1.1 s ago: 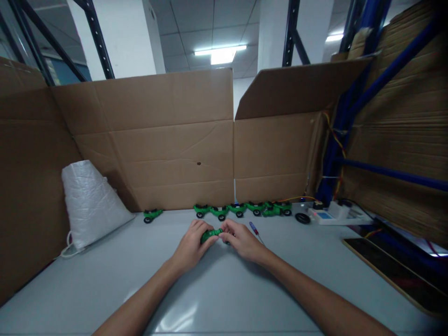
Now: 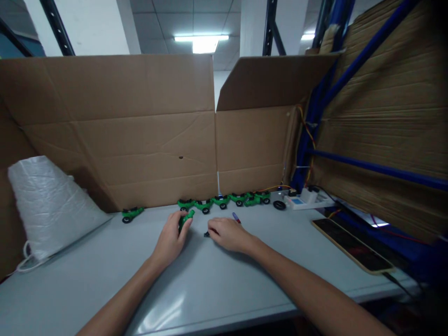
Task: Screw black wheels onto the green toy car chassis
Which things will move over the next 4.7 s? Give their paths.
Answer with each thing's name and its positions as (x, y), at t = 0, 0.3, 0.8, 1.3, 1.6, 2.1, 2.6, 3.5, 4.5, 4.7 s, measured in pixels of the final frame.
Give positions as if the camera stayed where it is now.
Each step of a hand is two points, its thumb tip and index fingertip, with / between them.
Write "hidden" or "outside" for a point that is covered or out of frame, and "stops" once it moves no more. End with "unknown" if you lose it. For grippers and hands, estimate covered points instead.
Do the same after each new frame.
green toy car chassis: (186, 219) (186, 223) (187, 224) (190, 228) (191, 230) (189, 226) (187, 219) (193, 221) (192, 226) (191, 226)
left hand: (191, 221)/(190, 217) (184, 214)/(190, 219) (184, 211)/(189, 217) (186, 214)/(191, 223) (187, 216)/(192, 223) (182, 215)/(186, 218) (187, 216)/(185, 214) (190, 223)/(189, 216) (199, 226)/(198, 234) (198, 225)/(196, 234)
right hand: (212, 231)/(212, 235) (214, 228)/(214, 232) (204, 232)/(203, 227) (202, 232)/(200, 227) (202, 233)/(201, 232) (202, 224)/(208, 236) (207, 232)/(207, 235) (205, 218)/(203, 218) (201, 224)/(204, 229) (201, 225)/(205, 231)

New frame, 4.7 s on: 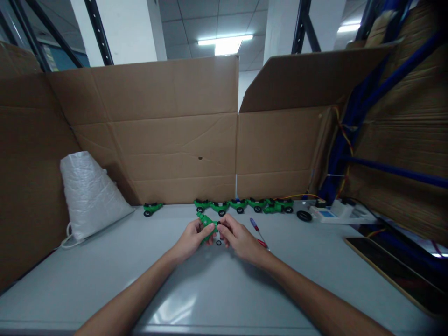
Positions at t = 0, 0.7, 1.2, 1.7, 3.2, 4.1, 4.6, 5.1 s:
green toy car chassis: (208, 225) (202, 222) (194, 216) (199, 221) (201, 222) (202, 224) stops
red screwdriver: (261, 243) (261, 243) (237, 228) (231, 217) (222, 221) (220, 224) (218, 227) (216, 230)
black toy wheel: hidden (212, 225) (205, 217) (208, 218) (211, 219) (211, 223) (209, 225) (207, 228)
left hand: (215, 225)/(212, 234) (213, 223)/(210, 222) (205, 215)/(203, 216) (206, 215)/(206, 225) (209, 217)/(210, 226) (211, 219)/(207, 235) (208, 218)/(205, 232) (205, 218)/(202, 234)
right hand: (218, 226)/(221, 232) (239, 216)/(241, 218) (237, 227)/(241, 226) (231, 218)/(231, 223) (224, 223)/(226, 228) (222, 226)/(224, 232) (221, 228)/(222, 236) (220, 232)/(222, 238)

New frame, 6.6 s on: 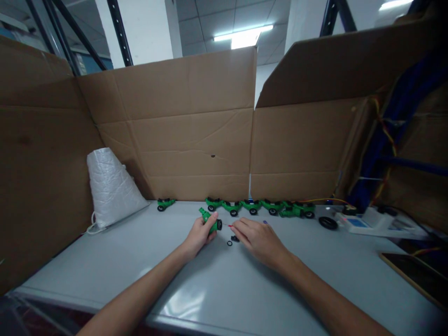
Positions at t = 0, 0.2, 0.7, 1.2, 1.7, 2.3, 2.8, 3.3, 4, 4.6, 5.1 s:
green toy car chassis: (209, 221) (209, 223) (210, 222) (211, 224) (209, 222) (210, 222) (213, 225) (212, 229) (215, 232) (212, 223) (209, 220)
red screwdriver: (232, 227) (232, 228) (233, 226) (229, 228) (230, 227) (231, 227) (230, 231) (230, 235) (236, 241) (240, 232) (234, 223)
black toy wheel: (219, 225) (220, 226) (220, 224) (222, 226) (219, 224) (221, 225) (222, 228) (221, 233) (223, 239) (221, 229) (221, 220)
left hand: (217, 214)/(213, 231) (216, 214)/(213, 230) (216, 214)/(215, 229) (218, 215)/(215, 232) (216, 213)/(213, 230) (218, 214)/(216, 228) (221, 217)/(219, 232) (222, 220)/(217, 238) (226, 227)/(220, 239) (223, 219)/(216, 236) (218, 216)/(220, 222)
right hand: (233, 230)/(236, 235) (233, 229)/(236, 234) (234, 228)/(235, 232) (231, 230)/(233, 235) (232, 228)/(235, 235) (232, 229)/(236, 236) (234, 232)/(235, 238) (229, 236)/(234, 241) (228, 239)/(238, 247) (235, 232)/(243, 239) (237, 225)/(235, 227)

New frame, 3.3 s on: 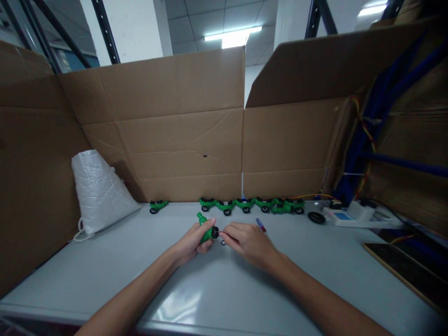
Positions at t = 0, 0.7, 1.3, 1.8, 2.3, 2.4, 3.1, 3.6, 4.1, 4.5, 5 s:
green toy car chassis: (206, 230) (208, 232) (206, 224) (203, 221) (206, 221) (205, 219) (208, 228) (206, 228) (210, 233) (209, 233) (208, 229)
red screwdriver: (224, 234) (230, 240) (234, 231) (228, 222) (228, 227) (227, 226) (232, 237) (227, 237) (227, 241) (225, 240) (228, 236)
black toy wheel: (215, 232) (217, 239) (215, 229) (214, 219) (218, 226) (217, 225) (218, 238) (216, 238) hidden hidden hidden
left hand: (215, 220)/(211, 238) (220, 226)/(214, 239) (216, 219)/(210, 236) (211, 215)/(214, 221) (216, 221)/(217, 228) (216, 220)/(217, 229) (222, 228)/(215, 239) (221, 227)/(214, 238) (225, 235)/(216, 243) (225, 235)/(218, 237) (222, 231)/(219, 232)
right hand: (223, 235)/(227, 240) (222, 239)/(232, 246) (229, 231)/(237, 238) (230, 224)/(229, 226) (229, 227)/(231, 232) (228, 228)/(230, 233) (224, 239)/(234, 242) (224, 239)/(231, 242) (224, 247)/(230, 245) (224, 244)/(228, 243) (229, 237)/(234, 242)

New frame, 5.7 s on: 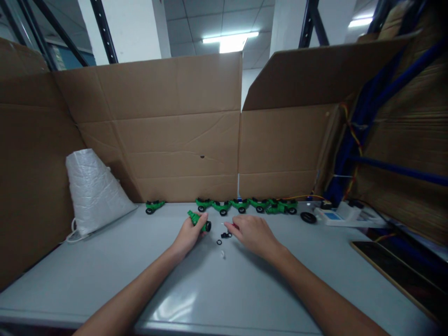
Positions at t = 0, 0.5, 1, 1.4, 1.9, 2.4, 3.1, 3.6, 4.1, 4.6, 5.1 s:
green toy car chassis: (197, 221) (208, 221) (208, 226) (208, 229) (210, 229) (209, 228) (208, 226) (207, 225) (205, 223) (200, 219) (202, 223)
red screwdriver: (231, 226) (228, 230) (227, 228) (224, 234) (227, 228) (226, 232) (226, 232) (225, 233) (226, 237) (223, 242) (220, 229)
black toy wheel: (208, 226) (217, 222) (218, 225) (218, 227) hidden hidden (218, 226) (217, 225) (217, 226) (220, 237) (222, 249)
left hand: (207, 214)/(206, 220) (213, 220)/(212, 227) (215, 223)/(215, 232) (212, 221)/(214, 233) (218, 226)/(217, 232) (217, 225)/(216, 231) (215, 223)/(214, 231) (212, 219)/(214, 224) (208, 215)/(208, 221) (201, 209)/(202, 218) (203, 211)/(209, 218)
right hand: (227, 224)/(236, 231) (219, 229)/(220, 221) (220, 227)/(221, 228) (218, 234)/(217, 229) (219, 228)/(222, 232) (218, 231)/(218, 224) (218, 232)/(217, 226) (220, 233)/(215, 223) (225, 233)/(214, 225) (219, 246)/(224, 246) (221, 230)/(223, 236)

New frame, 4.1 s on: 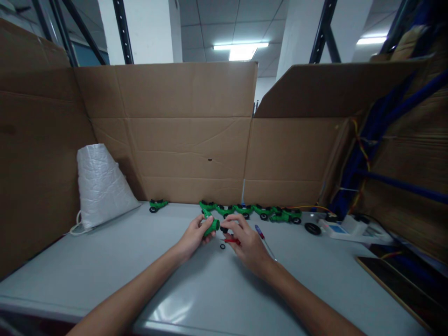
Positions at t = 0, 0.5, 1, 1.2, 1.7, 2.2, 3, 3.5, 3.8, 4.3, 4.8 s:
green toy car chassis: (211, 225) (206, 220) (208, 225) (209, 225) (210, 228) (211, 227) (211, 232) (212, 231) (211, 231) (211, 232) (209, 237)
red screwdriver: (232, 241) (228, 246) (226, 232) (227, 227) (226, 228) (228, 228) (225, 232) hidden hidden hidden hidden
black toy wheel: (224, 229) (226, 240) (227, 252) stops
left hand: (215, 217)/(214, 223) (208, 210)/(208, 220) (211, 213)/(215, 220) (213, 216)/(212, 222) (213, 221)/(214, 225) (215, 221)/(214, 226) (215, 224)/(213, 231) (216, 224)/(214, 233) (215, 222)/(212, 232) (216, 228)/(212, 232) (215, 231)/(213, 240)
right hand: (231, 237)/(221, 228) (223, 249)/(229, 250) (227, 233)/(228, 240) (229, 229)/(227, 234) (229, 230)/(225, 233) (231, 230)/(226, 232) (233, 239)/(228, 241) (233, 242)/(225, 241) (231, 238)/(225, 240) (231, 240)/(224, 242) (229, 242)/(227, 245)

